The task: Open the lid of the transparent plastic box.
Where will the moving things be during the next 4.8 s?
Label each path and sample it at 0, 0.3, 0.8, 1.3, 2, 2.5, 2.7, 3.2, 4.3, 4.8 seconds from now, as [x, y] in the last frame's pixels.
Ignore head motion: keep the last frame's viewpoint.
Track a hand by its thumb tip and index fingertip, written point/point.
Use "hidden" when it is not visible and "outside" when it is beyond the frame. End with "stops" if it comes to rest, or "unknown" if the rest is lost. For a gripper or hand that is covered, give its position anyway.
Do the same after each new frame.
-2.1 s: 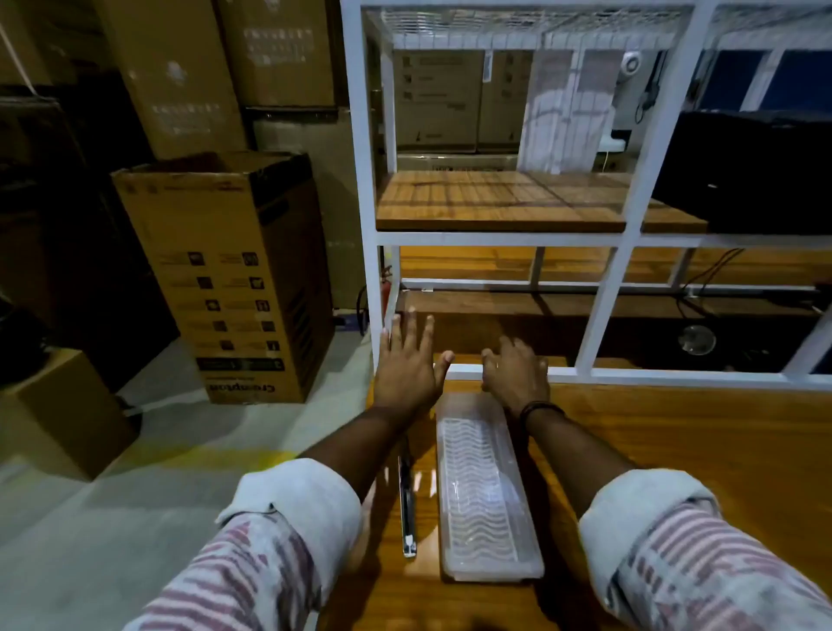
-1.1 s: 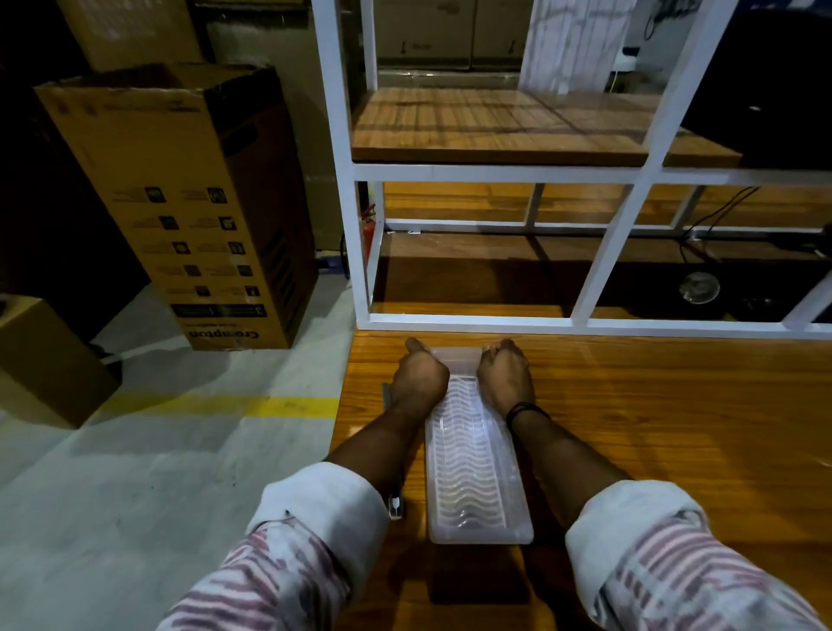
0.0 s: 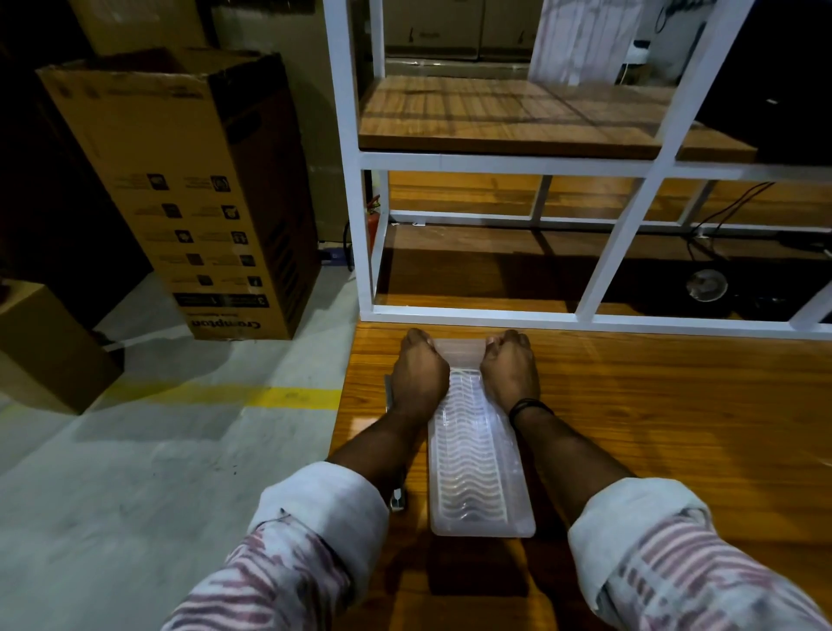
transparent plastic lid: [474, 432] [474, 435] [475, 435] [474, 436] [472, 436] [469, 434] [468, 434] [469, 434] [541, 430] [546, 438]
left hand: [428, 341]/[426, 340] [425, 355]/[423, 355] [438, 411]/[430, 409] [430, 430]/[430, 426] [451, 531]/[444, 460] [439, 524]/[441, 463] [439, 524]/[441, 463] [428, 521]/[442, 469] [437, 511]/[438, 463] [438, 508]/[439, 465]
right hand: [493, 339]/[500, 340] [478, 353]/[487, 337] [499, 408]/[511, 425] [487, 442]/[511, 413] [505, 501]/[521, 441] [425, 531]/[485, 459] [428, 533]/[486, 461] [428, 523]/[484, 462] [582, 453]/[565, 404] [596, 501]/[593, 462]

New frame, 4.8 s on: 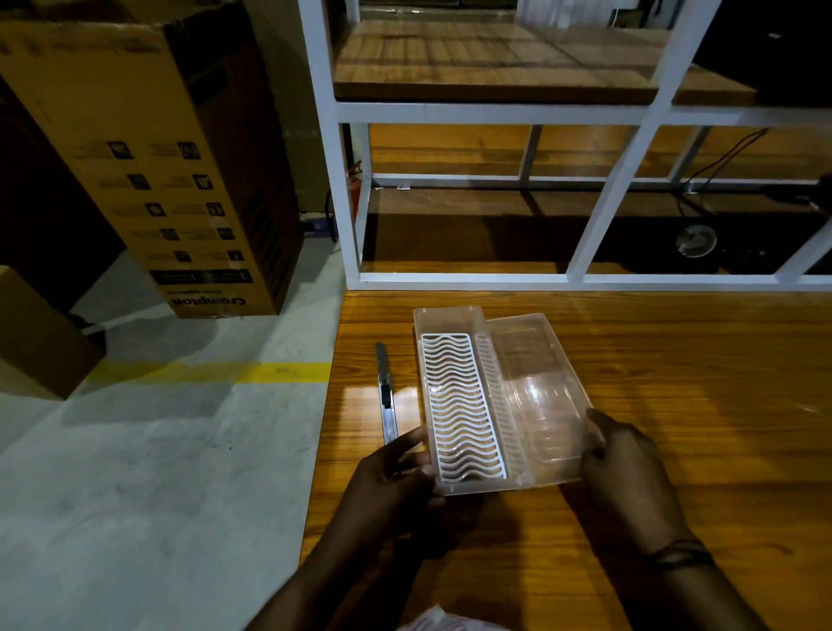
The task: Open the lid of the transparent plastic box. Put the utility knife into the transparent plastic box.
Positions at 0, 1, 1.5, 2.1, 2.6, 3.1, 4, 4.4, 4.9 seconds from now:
utility knife: [386, 402] [386, 402] [386, 402] [389, 402] [387, 396] [426, 371] [450, 372] [449, 367] [455, 371]
left hand: [434, 470]/[434, 428] [396, 437]/[376, 431] [401, 420]/[375, 417] [400, 419]/[380, 424] [399, 404]/[392, 422] [437, 392]/[422, 390] [467, 455]/[441, 360] [464, 437]/[439, 352] [469, 442]/[444, 357]
right hand: [589, 455]/[585, 418] [511, 413]/[513, 392] [469, 411]/[468, 389] [462, 411]/[460, 390] [442, 382]/[433, 388] [420, 334]/[416, 356] [448, 346]/[439, 336] [446, 365]/[438, 348] [449, 386]/[439, 362]

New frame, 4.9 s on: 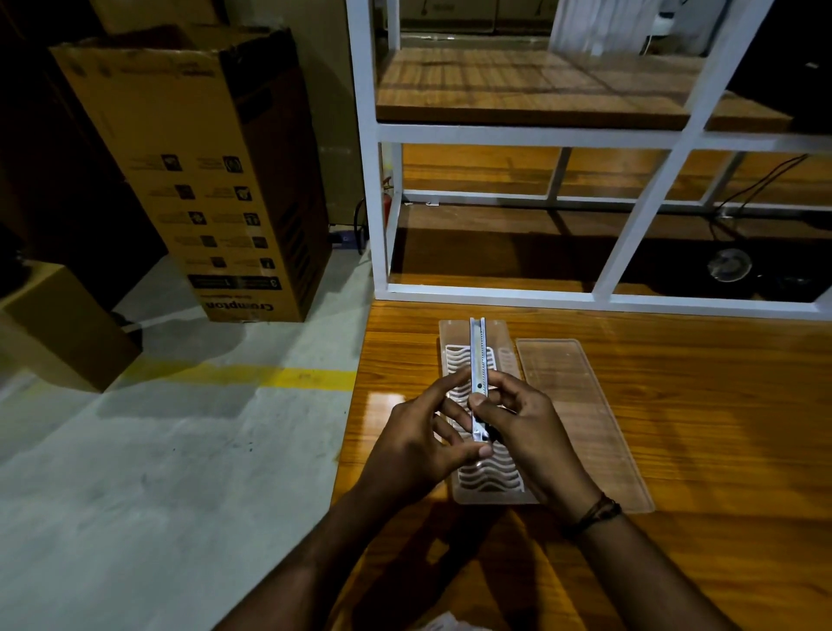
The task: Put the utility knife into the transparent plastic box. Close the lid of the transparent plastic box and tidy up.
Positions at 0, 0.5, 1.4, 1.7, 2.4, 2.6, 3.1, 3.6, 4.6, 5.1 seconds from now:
transparent plastic box with white wavy insert: [487, 414] [487, 414] [487, 414] [487, 414] [487, 414] [487, 414] [484, 415] [486, 414] [474, 402] [474, 401]
transparent plastic lid: [576, 419] [576, 419] [576, 419] [576, 419] [570, 401] [557, 396] [501, 403] [488, 403] [475, 393] [475, 393]
utility knife: [480, 380] [484, 398] [469, 412] stops
left hand: [491, 452]/[469, 366] [468, 453]/[446, 374] [470, 452]/[456, 387] [464, 447]/[452, 388] [457, 443]/[450, 389] [458, 443]/[448, 389] [459, 444]/[447, 390] [449, 452]/[444, 391] [446, 455]/[433, 404] [448, 472]/[442, 448]
right hand: [473, 396]/[464, 371] [475, 418]/[476, 368] [466, 427]/[468, 391] [533, 391]/[539, 366] [573, 409]/[579, 386] [552, 391]/[539, 364] [461, 416]/[490, 370] [449, 420]/[491, 371] [512, 423]/[523, 419] [522, 462]/[535, 489]

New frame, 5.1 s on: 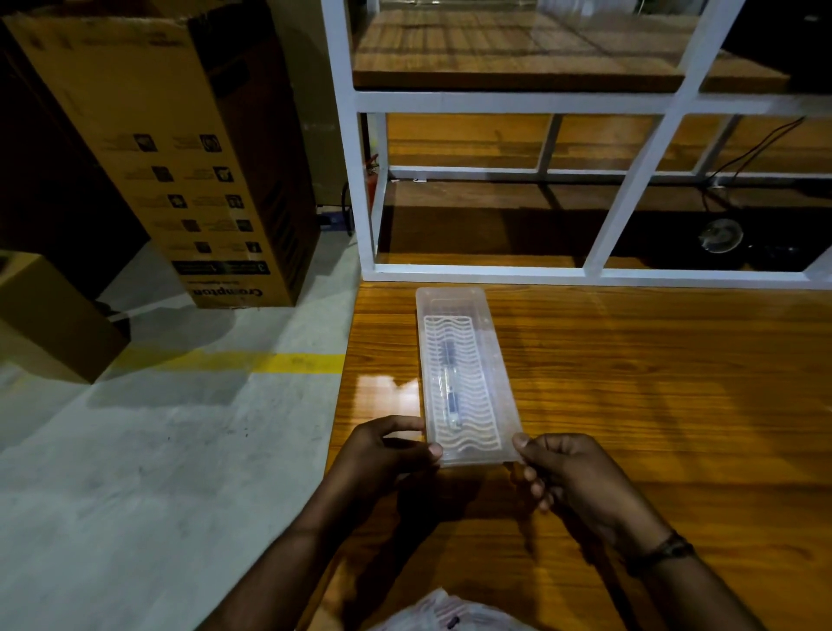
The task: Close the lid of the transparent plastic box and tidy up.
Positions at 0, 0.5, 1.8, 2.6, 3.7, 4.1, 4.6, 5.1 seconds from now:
left hand: [438, 452]/[432, 428] [430, 438]/[430, 430] [420, 327]/[420, 335] [420, 335]/[413, 292] [423, 332]/[414, 289] [424, 337]/[413, 290] [423, 338]/[411, 291] [426, 324]/[407, 294]
right hand: [512, 440]/[525, 466] [510, 428]/[521, 453] [483, 331]/[487, 342] [485, 323]/[484, 289] [482, 309]/[481, 302] [475, 298]/[482, 308] [477, 295]/[483, 300] [466, 338]/[472, 313]

